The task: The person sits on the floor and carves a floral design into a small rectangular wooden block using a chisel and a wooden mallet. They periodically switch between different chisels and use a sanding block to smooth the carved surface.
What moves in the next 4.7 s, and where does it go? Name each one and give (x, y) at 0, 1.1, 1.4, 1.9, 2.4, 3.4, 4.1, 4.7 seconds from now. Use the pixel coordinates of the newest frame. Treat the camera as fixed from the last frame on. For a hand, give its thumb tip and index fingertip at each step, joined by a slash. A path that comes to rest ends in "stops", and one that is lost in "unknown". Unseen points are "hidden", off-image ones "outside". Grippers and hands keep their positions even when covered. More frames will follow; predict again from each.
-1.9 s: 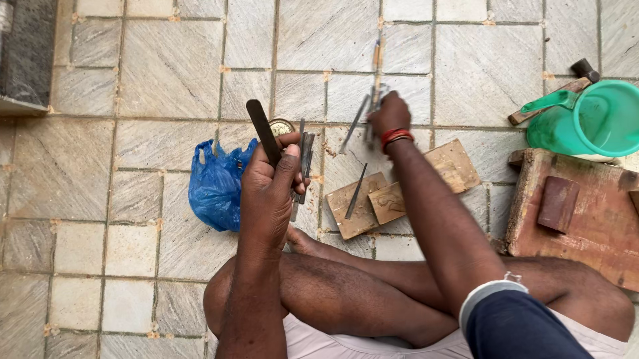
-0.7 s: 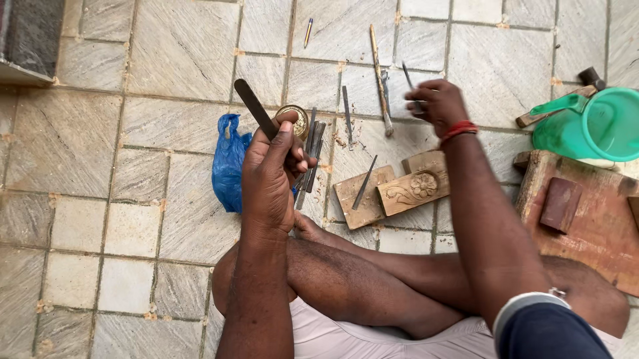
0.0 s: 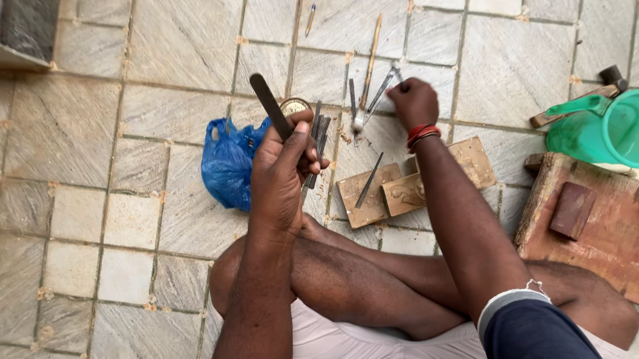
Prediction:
wide flat dark chisel: (273, 110) (234, 123) (296, 106) (481, 173) (533, 159) (511, 165) (457, 175) (465, 173)
narrow flat steel chisel: (399, 78) (351, 138) (417, 151) (495, 161) (500, 155) (511, 143) (454, 162) (465, 159)
slim tapered carving chisel: hidden hidden hidden hidden hidden (365, 149) (435, 166) (350, 166)
left hand: (301, 129)/(310, 118) (273, 129)/(281, 114) (316, 123)/(328, 117) (459, 199)/(453, 179) (327, 173)/(323, 171) (359, 148)/(352, 152) (420, 167)/(411, 170) (347, 166)/(330, 164)
right hand: (389, 91)/(397, 94) (346, 145)/(347, 136) (416, 146)/(405, 139) (480, 164)/(469, 167) (528, 133)/(520, 139) (501, 140)/(485, 142) (450, 158)/(433, 155) (459, 162)/(447, 154)

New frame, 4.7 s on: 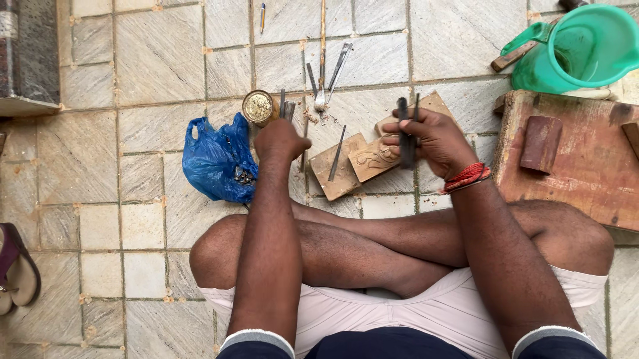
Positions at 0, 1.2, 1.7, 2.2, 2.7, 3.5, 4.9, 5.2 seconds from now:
wide flat dark chisel: (404, 133) (435, 115) (398, 129) (471, 98) (434, 86) stops
narrow flat steel chisel: (415, 118) (453, 101) (403, 116) (477, 89) (463, 88) (441, 85) stops
slim tapered carving chisel: (305, 145) (292, 159) (292, 159) (292, 159) (292, 159) (292, 159) (307, 101) (311, 102)
thin dark steel chisel: hidden hidden (382, 119) (464, 98) (428, 86) stops
left hand: (310, 145)/(293, 145) (289, 127)/(277, 132) (381, 139)/(377, 145) (309, 112)/(311, 106) (256, 125)/(261, 115) (260, 124)/(261, 114) (308, 100)/(311, 104) (313, 100)/(315, 105)
right hand: (407, 122)/(398, 115) (446, 99)/(436, 94) (399, 108)/(388, 111) (471, 83)/(465, 74) (465, 88)/(468, 66) (472, 76)/(473, 58) unknown

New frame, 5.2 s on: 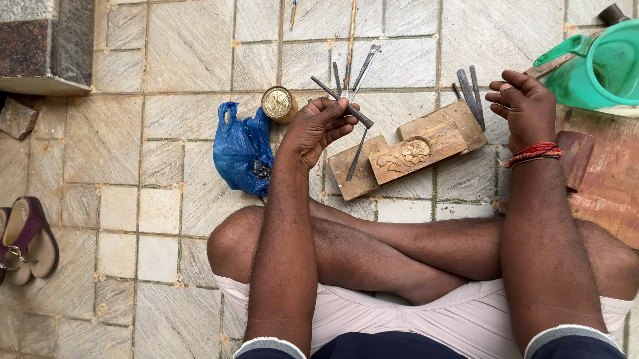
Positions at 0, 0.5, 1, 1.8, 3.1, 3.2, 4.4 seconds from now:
slim tapered carving chisel: (342, 103) (345, 103) (345, 108) (400, 142) (494, 124) (452, 165) (321, 178)
left hand: (342, 100)/(343, 105) (347, 102)/(343, 106) (355, 108)/(342, 99) (396, 151)/(394, 149) (168, 291)/(171, 276) (205, 289)/(205, 277) (278, 179)/(286, 162)
right hand: (503, 87)/(503, 74) (500, 90)/(502, 76) (498, 89)/(500, 75) (521, 80)/(510, 73) (504, 147)/(492, 147) (471, 177)/(455, 171) (335, 165)/(331, 164)

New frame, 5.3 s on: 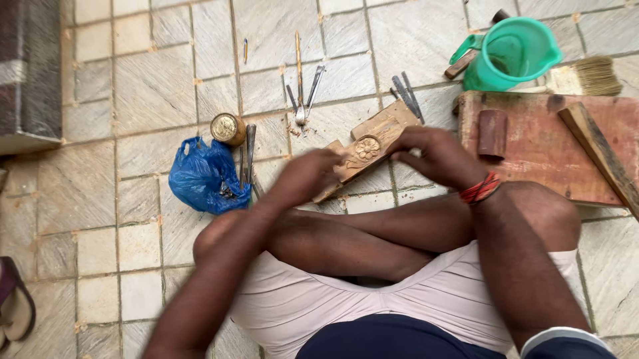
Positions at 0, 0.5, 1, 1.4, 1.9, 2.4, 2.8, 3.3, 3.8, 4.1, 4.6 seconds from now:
slim tapered carving chisel: (320, 149) (325, 134) (316, 136) (322, 133) (305, 126) (257, 121) (264, 81) (258, 82) (252, 82) stops
thin wooden-handled paintbrush: (300, 78) (300, 78) (300, 78) (300, 78) (300, 78) (300, 78) (300, 78) (295, 55) (265, 74) (278, 81) (278, 81)
metal drawing compass: (315, 87) (315, 87) (315, 87) (315, 87) (315, 87) (315, 87) (315, 87) (294, 65) (273, 87) (271, 81) (273, 95)
flower-carved wooden block: (367, 149) (376, 155) (367, 146) (366, 166) (357, 163) (347, 154) (349, 154) (353, 154) (354, 152) (354, 153) (345, 153)
flat wooden base plank: (361, 150) (373, 159) (361, 150) (359, 165) (352, 162) (348, 147) stops
left hand: (343, 179)/(347, 159) (339, 149)/(338, 145) (321, 144)/(321, 149) (326, 142)/(323, 146) (316, 131)/(316, 126) (262, 118)/(268, 116) (287, 85)/(262, 91) (291, 85)/(278, 77) (269, 99)/(256, 100) (271, 94)/(258, 95) (264, 85)/(257, 96)
right hand: (393, 159)/(391, 154) (431, 148)/(439, 120) (417, 139)/(420, 113) (421, 163)/(420, 161) (377, 181)/(367, 130) (366, 166)/(355, 135) (367, 166)/(358, 131) (371, 155)/(359, 132) (373, 155)/(361, 129) (372, 162)/(360, 130) (366, 164)/(358, 132)

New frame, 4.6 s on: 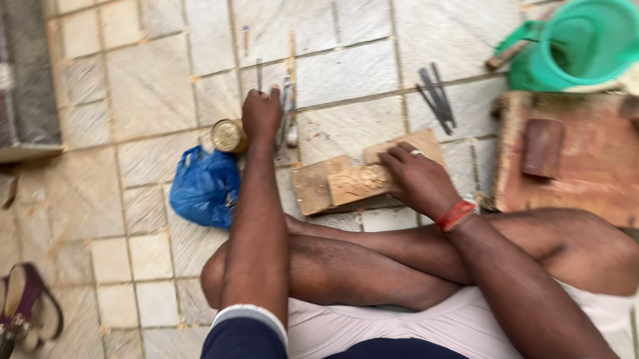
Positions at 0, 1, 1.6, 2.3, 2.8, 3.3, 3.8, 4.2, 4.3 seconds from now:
slim tapered carving chisel: (260, 80) hidden (302, 139) (253, 202) (323, 185) (338, 166) (214, 330) (222, 285) (224, 276)
short flat steel chisel: hidden (265, 125) (288, 163) stops
flower-carved wooden block: (369, 179) (386, 188) stops
left hand: (275, 88)/(268, 99) (297, 157)/(290, 158) (302, 141)/(315, 142) (307, 212)/(285, 215) (347, 204)/(329, 190) (356, 198)/(333, 173) (251, 319)/(227, 319) (254, 295)/(240, 289) (247, 287)/(232, 284)
right hand: (395, 193)/(386, 154) outside outside outside outside outside outside outside outside

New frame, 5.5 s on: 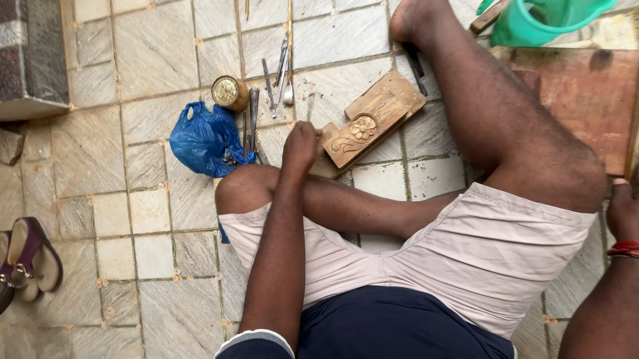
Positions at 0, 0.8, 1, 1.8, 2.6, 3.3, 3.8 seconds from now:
slim tapered carving chisel: (310, 112) (358, 108) (368, 107) (378, 113) (380, 119) (380, 123) (372, 118)
long wooden stick mallet: hidden hidden hidden (435, 94) (410, 104) (405, 101) (425, 101)
left hand: (311, 124)/(314, 131) (361, 119)/(362, 108) (368, 120)/(371, 109) (378, 125)/(381, 115) (379, 130)/(384, 120) (379, 132)/(383, 122) (374, 126)/(376, 116)

